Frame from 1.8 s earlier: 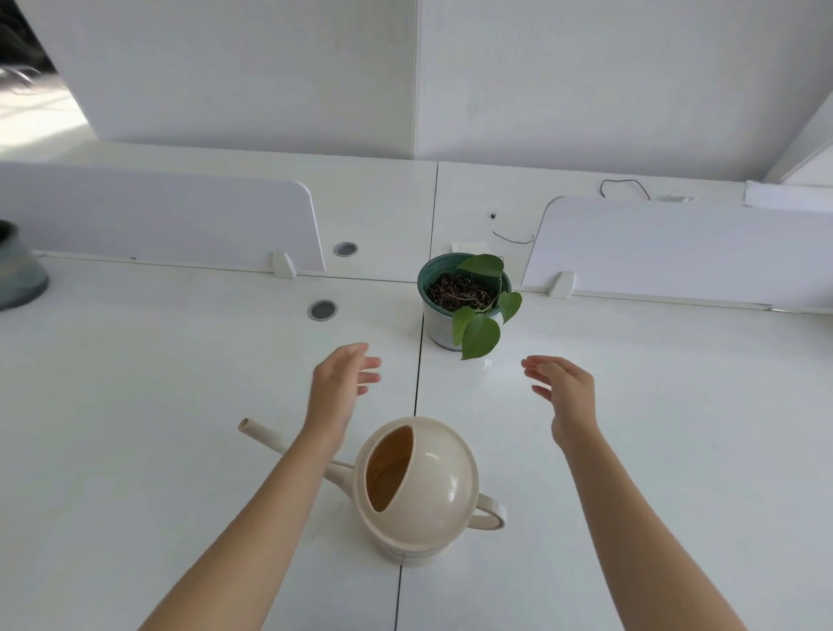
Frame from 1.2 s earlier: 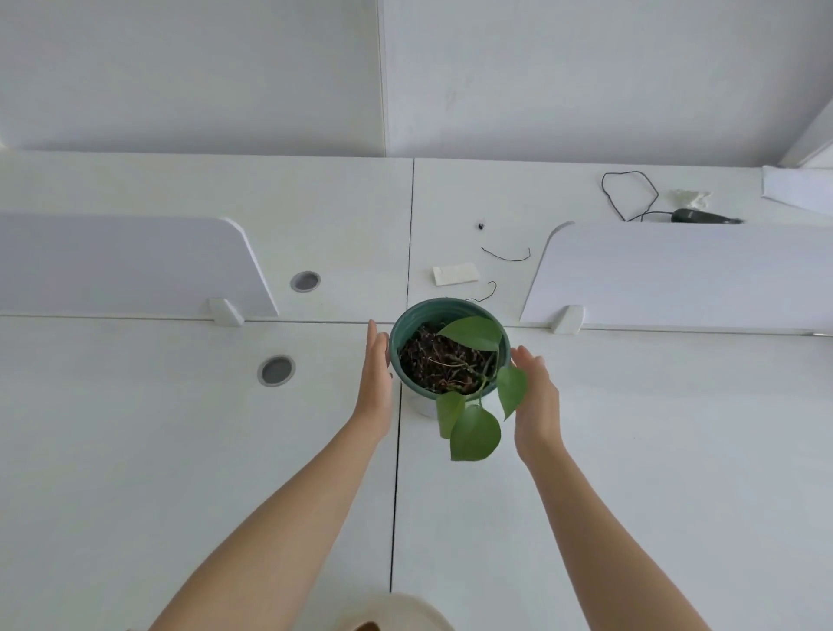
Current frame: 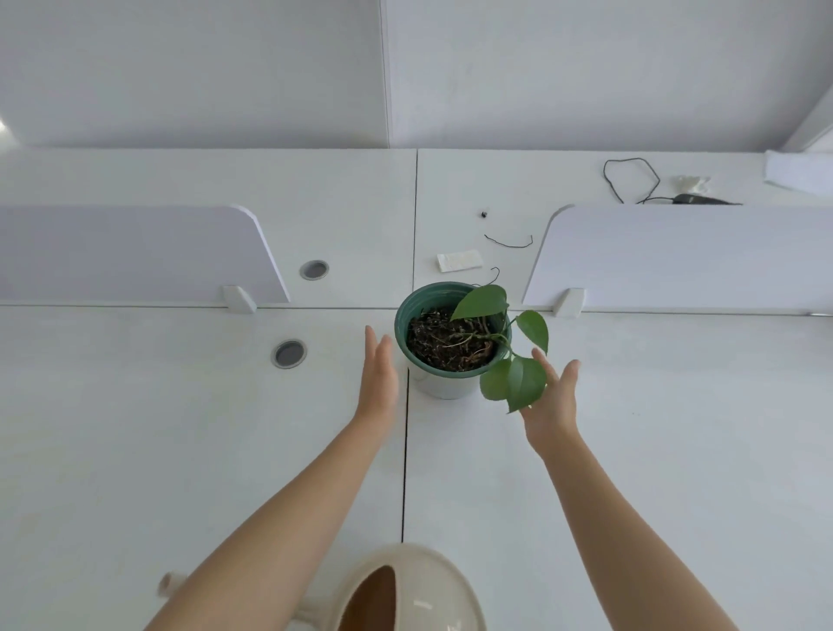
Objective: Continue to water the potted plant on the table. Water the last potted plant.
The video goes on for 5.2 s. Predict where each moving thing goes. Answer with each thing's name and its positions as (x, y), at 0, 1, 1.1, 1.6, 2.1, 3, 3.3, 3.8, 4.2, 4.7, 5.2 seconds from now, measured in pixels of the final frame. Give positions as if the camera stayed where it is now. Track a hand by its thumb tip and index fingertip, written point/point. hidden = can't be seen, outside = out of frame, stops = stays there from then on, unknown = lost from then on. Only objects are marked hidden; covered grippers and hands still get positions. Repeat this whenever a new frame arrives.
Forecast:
cream watering can: (406, 595) (406, 595) (406, 595) (417, 597) outside hidden hidden hidden outside outside outside
left hand: (385, 336)/(367, 323) (217, 624)/(187, 578) (237, 607)/(202, 557) (246, 626)/(250, 568) outside unknown
right hand: (571, 357)/(528, 349) outside outside outside outside unknown

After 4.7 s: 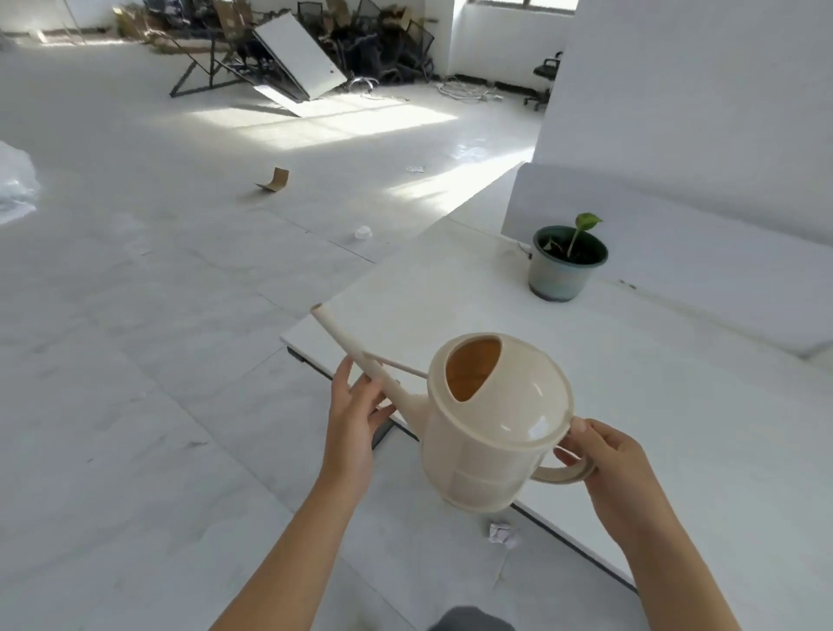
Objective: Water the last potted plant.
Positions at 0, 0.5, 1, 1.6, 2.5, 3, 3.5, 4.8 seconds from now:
cream watering can: (495, 419) (574, 361) (621, 329) (609, 309) (653, 314) (614, 301) (619, 345) (539, 364)
left hand: (377, 371)/(365, 345) (502, 306)/(507, 294) (575, 271)/(580, 273) (571, 261)/(578, 266) (611, 261)/(618, 266) (576, 253)/(586, 255) (581, 286)/(588, 294) (479, 296)/(492, 300)
right hand: (579, 435)/(539, 426) (635, 368)/(610, 381) (671, 326)/(659, 339) (648, 287)/(643, 304) (690, 290)/(685, 308) (646, 275)/(642, 294) (652, 322)/(647, 328) (577, 376)/(575, 384)

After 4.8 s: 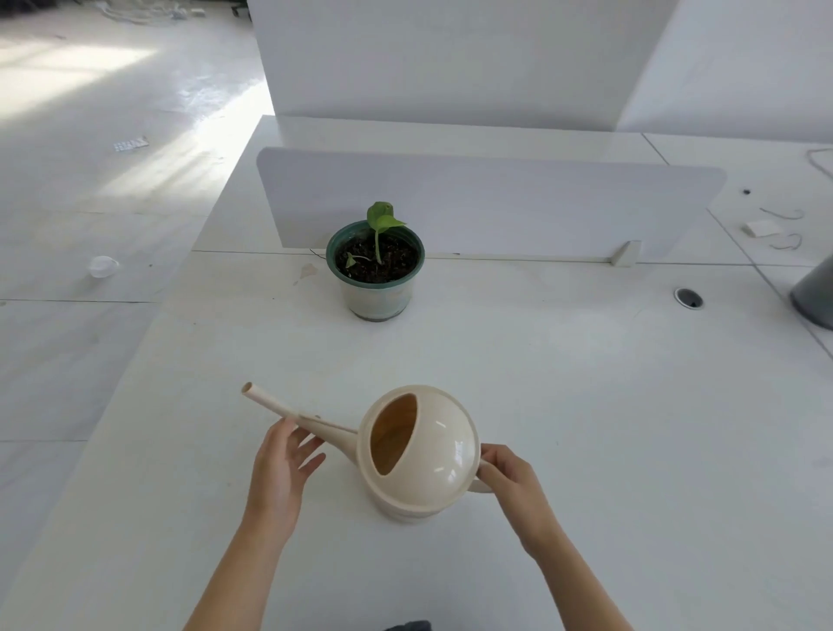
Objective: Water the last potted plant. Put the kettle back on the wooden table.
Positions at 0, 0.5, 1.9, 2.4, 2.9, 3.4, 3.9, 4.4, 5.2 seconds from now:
cream watering can: (416, 450) (396, 453) (396, 453) (396, 453) (396, 453) (396, 453) (403, 455) (554, 584) hidden
left hand: (295, 414)/(315, 410) (261, 414)/(281, 419) (333, 238)/(351, 241) (343, 255)/(324, 261) (218, 366)/(246, 354) (240, 430)/(239, 408) (258, 399)/(269, 385) (401, 436)/(411, 410) unknown
right hand: (469, 462)/(471, 473) (448, 394)/(444, 395) (417, 259)/(420, 252) (414, 245)/(419, 243) (452, 342)/(462, 312) (454, 447)/(435, 450) (454, 440)/(440, 462) (661, 625)/outside unknown

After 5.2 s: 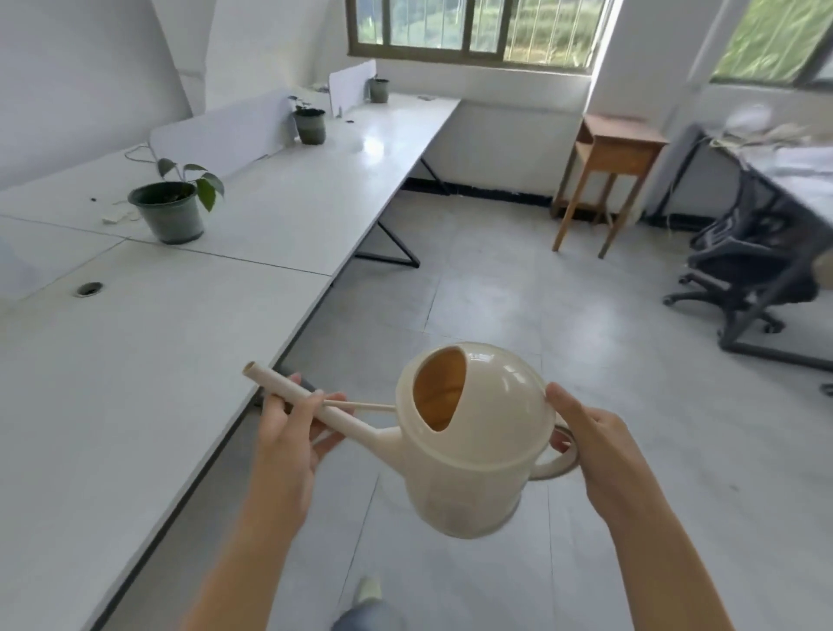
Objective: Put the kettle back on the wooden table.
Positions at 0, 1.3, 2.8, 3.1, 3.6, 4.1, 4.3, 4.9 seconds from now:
cream watering can: (471, 436) (688, 243) (719, 135) (703, 127) (679, 105) (669, 91) (666, 87) (648, 86)
left hand: (317, 389)/(310, 364) (610, 218)/(598, 211) (665, 134)/(659, 132) (654, 128)/(648, 127) (642, 104)/(636, 103) (631, 99)/(630, 94) (635, 94)/(631, 91) (618, 92)/(615, 92)
right hand: (542, 381)/(539, 432) (732, 230)/(736, 236) (735, 132)/(733, 136) (714, 126)/(711, 133) (691, 109)/(687, 114) (676, 99)/(676, 101) (673, 98)/(673, 98) (658, 92)/(653, 95)

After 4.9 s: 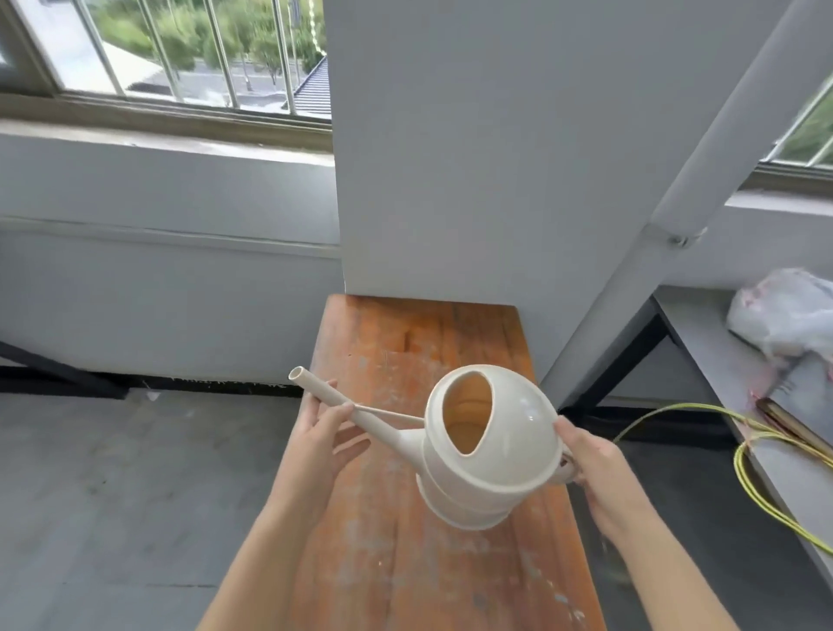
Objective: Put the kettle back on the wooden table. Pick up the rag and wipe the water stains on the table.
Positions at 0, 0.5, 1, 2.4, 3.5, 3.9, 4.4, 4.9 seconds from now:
cream watering can: (485, 445) (457, 314) (449, 289) (495, 419) hidden hidden hidden hidden
left hand: (347, 400)/(345, 375) (360, 310)/(358, 301) (362, 296)/(359, 289) outside unknown
right hand: (549, 416)/(526, 436) (500, 307)/(488, 323) (484, 281)/(474, 303) outside outside outside outside outside

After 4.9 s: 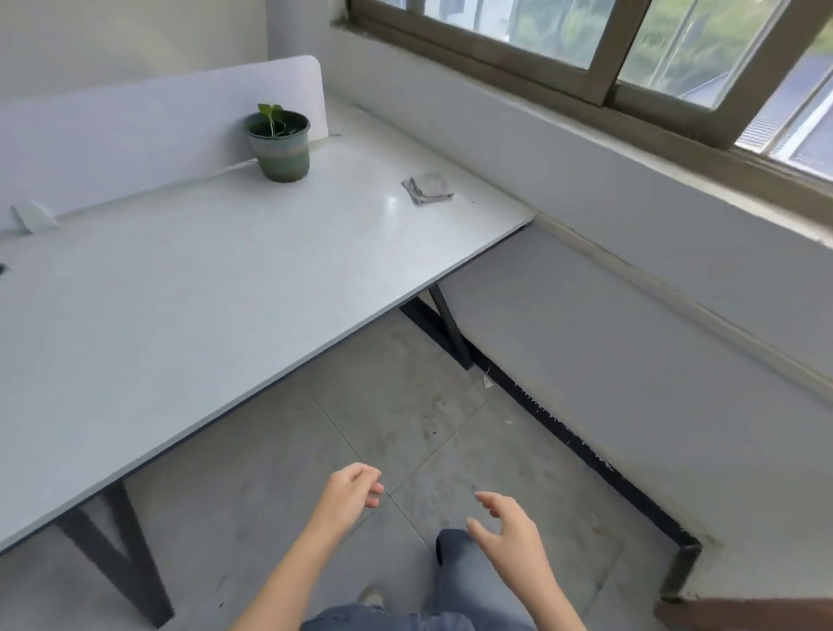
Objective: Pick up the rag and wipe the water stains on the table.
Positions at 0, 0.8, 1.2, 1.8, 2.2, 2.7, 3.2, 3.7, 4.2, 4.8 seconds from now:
folded gray rag: (427, 189) (427, 189) (427, 189) (427, 189) (405, 176) (328, 156) (253, 191) (346, 188) (332, 187) (393, 201)
left hand: (374, 469)/(383, 481) (451, 303)/(460, 305) (421, 215)/(431, 217) (340, 231)/(330, 234) (315, 240)/(296, 257) (309, 241)/(289, 258) (306, 243)/(282, 249) (307, 242)/(287, 254) (310, 235)/(287, 255) (307, 236)/(286, 232)
right hand: (469, 516)/(473, 490) (523, 300)/(520, 294) (488, 230)/(486, 226) (433, 198)/(430, 189) (400, 186)/(397, 173) (320, 167)/(314, 158) (253, 207)/(235, 197) (361, 196)/(338, 191) (341, 194)/(331, 198) (406, 197)/(390, 196)

